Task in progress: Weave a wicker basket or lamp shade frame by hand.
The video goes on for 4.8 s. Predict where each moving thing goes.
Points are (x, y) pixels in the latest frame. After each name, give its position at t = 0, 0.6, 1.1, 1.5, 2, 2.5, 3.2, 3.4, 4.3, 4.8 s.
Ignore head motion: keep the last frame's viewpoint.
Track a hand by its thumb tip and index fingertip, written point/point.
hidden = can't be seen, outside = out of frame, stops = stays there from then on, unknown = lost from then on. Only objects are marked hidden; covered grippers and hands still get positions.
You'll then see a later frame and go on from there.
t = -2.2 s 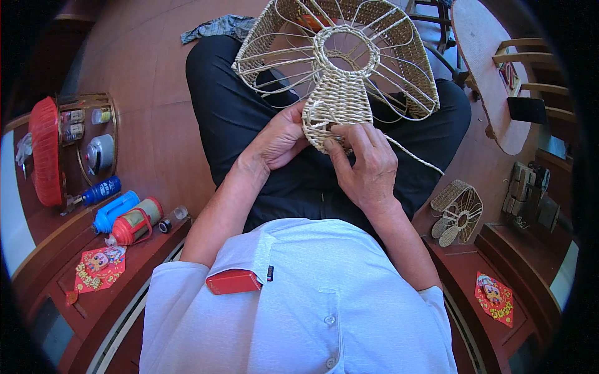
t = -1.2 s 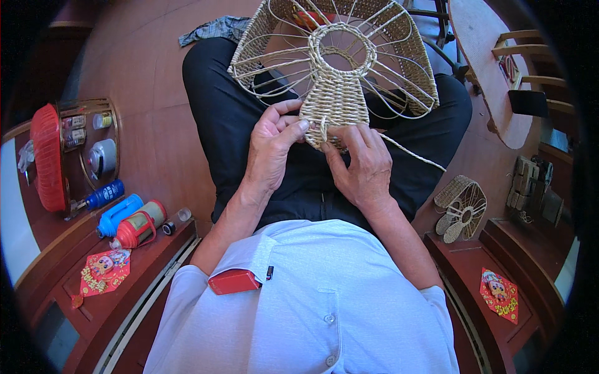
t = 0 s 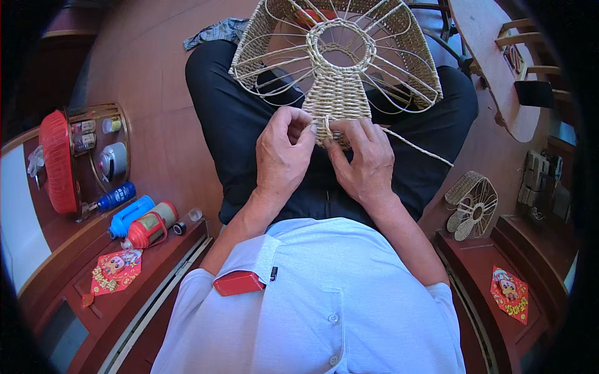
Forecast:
twisted straw weaving strand: (417, 148) (417, 148) (214, 131) (201, 136) (224, 132) (227, 140) (231, 165) (233, 167) (233, 155) (234, 137)
left hand: (312, 128)/(307, 123) (295, 114)/(295, 101) (122, 126)/(123, 134) (98, 131)/(95, 130) (292, 125)/(292, 119) (295, 126)/(296, 123) (298, 121)/(308, 117) (299, 120)/(303, 110) (301, 123)/(295, 109) (302, 128)/(299, 120)
right hand: (333, 143)/(338, 130) (330, 144)/(346, 128) (330, 144)/(338, 128) (331, 143)/(324, 124) (333, 146)/(326, 126) (324, 143)/(315, 127) (324, 143)/(318, 127) (326, 138)/(325, 122) (315, 132)/(315, 122) (304, 125)/(307, 111)

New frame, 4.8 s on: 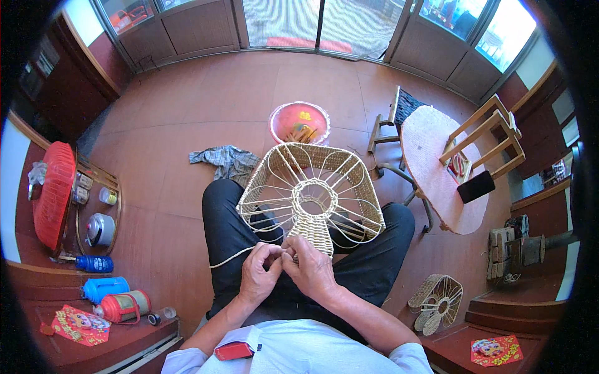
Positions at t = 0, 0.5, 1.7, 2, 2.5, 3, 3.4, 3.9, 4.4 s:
twisted straw weaving strand: (232, 257) (223, 258) (240, 246) (242, 247) (243, 249) (236, 252) (263, 267) (246, 270) (223, 264)
left hand: (282, 257)/(281, 251) (274, 250)/(274, 253) (275, 258)/(279, 249) (278, 254)/(290, 249) (276, 247)/(293, 248) (283, 254)/(288, 247) (164, 231)/(179, 224) (159, 226)/(158, 218) (286, 261)/(287, 255)
right hand: (284, 256)/(287, 246) (295, 259)/(296, 247) (285, 253)/(294, 255) (292, 258)/(299, 256) (297, 259)/(301, 253) (297, 267)/(298, 260) (396, 252)/(389, 248) (345, 281)/(341, 279) (336, 262)/(340, 253)

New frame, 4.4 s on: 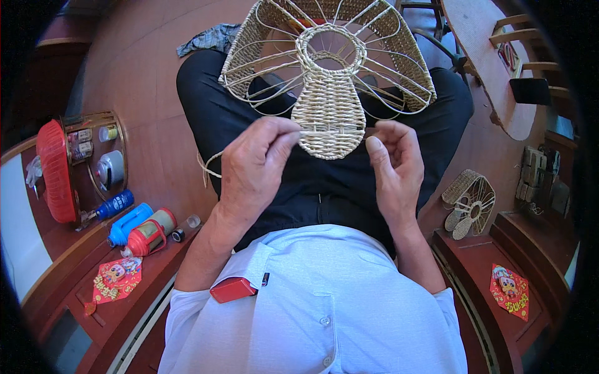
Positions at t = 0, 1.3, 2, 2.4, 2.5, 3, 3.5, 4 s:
twisted straw weaving strand: (210, 163) (227, 159) (237, 155) (237, 154) (238, 153) (409, 139) (407, 149) (408, 149)
left hand: (297, 141)/(297, 132) (322, 136)/(325, 127) (339, 133)/(344, 126) (338, 140)/(347, 130) (337, 140)/(347, 130) (372, 140)/(378, 129) (496, 204)/(509, 196) (275, 89)/(277, 91)
right hand: (369, 141)/(374, 127) (339, 143)/(341, 113) (350, 146)/(348, 116) (356, 137)/(344, 122) (353, 137)/(342, 124) (464, 162)/(460, 154) (447, 169)/(444, 148) (476, 146)/(456, 167)

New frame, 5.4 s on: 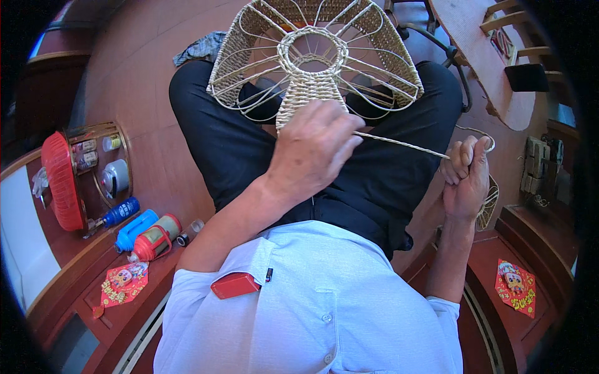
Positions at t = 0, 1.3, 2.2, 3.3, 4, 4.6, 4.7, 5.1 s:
twisted straw weaving strand: (407, 145) (403, 139) (395, 141) (396, 138) (393, 140) (393, 133) (393, 140) (392, 135)
left hand: (350, 136)/(351, 124) (325, 132)/(324, 128) (314, 129)/(318, 123) (319, 127)/(318, 124) (329, 130)/(325, 124) (330, 125)/(329, 122) (332, 128)/(332, 124) (333, 124)/(334, 118)
right hand: (488, 140)/(467, 161) (339, 128)/(343, 107) (336, 130)/(344, 108) (337, 132)/(343, 107) (338, 136)/(342, 106) (341, 139)/(339, 108) (338, 138)/(338, 108) (338, 139)/(347, 107)

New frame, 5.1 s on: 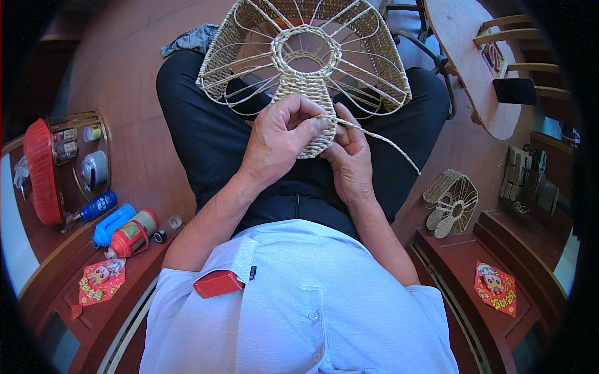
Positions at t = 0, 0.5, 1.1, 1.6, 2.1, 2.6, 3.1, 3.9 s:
twisted straw weaving strand: (379, 137) (379, 118) (417, 159) (440, 153) (414, 182) (393, 160) (403, 180) (345, 133)
left hand: (322, 122)/(323, 117) (318, 117)/(320, 107) (310, 106)/(313, 91) (323, 113)/(328, 109) (237, 97)/(243, 93) (367, 144)/(377, 147) (337, 171)/(337, 187) (285, 180)/(295, 166)
right hand: (324, 138)/(335, 107) (338, 136)/(342, 112) (487, 176)/(487, 172) (548, 191)/(548, 188) (510, 230)/(517, 227) (412, 202)/(403, 195) (344, 171)/(341, 152) (355, 142)/(355, 131)

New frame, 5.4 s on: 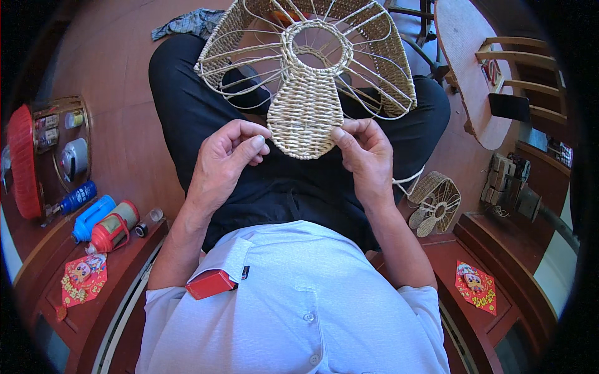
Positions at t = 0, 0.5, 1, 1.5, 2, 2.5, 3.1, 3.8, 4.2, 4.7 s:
twisted straw weaving strand: (407, 180) (409, 183) (411, 184) (411, 185) (411, 170) (307, 120) (415, 157) (412, 157) (408, 155) (404, 153)
left hand: (261, 138)/(267, 133) (265, 134)/(272, 130) (297, 130)/(298, 122) (305, 132)/(303, 125) (293, 138)/(288, 133) (262, 115)/(263, 116) (262, 122)/(265, 120) (266, 126)/(276, 115) (276, 133)/(285, 99) (275, 130)/(271, 93)
right hand: (336, 131)/(342, 125) (331, 128)/(330, 112) (326, 130)/(320, 111) (323, 131)/(325, 105) (331, 150)/(337, 107) (327, 137)/(327, 126) (331, 134)/(335, 131) (325, 134)/(332, 135) (312, 131)/(319, 130) (310, 134)/(311, 125)

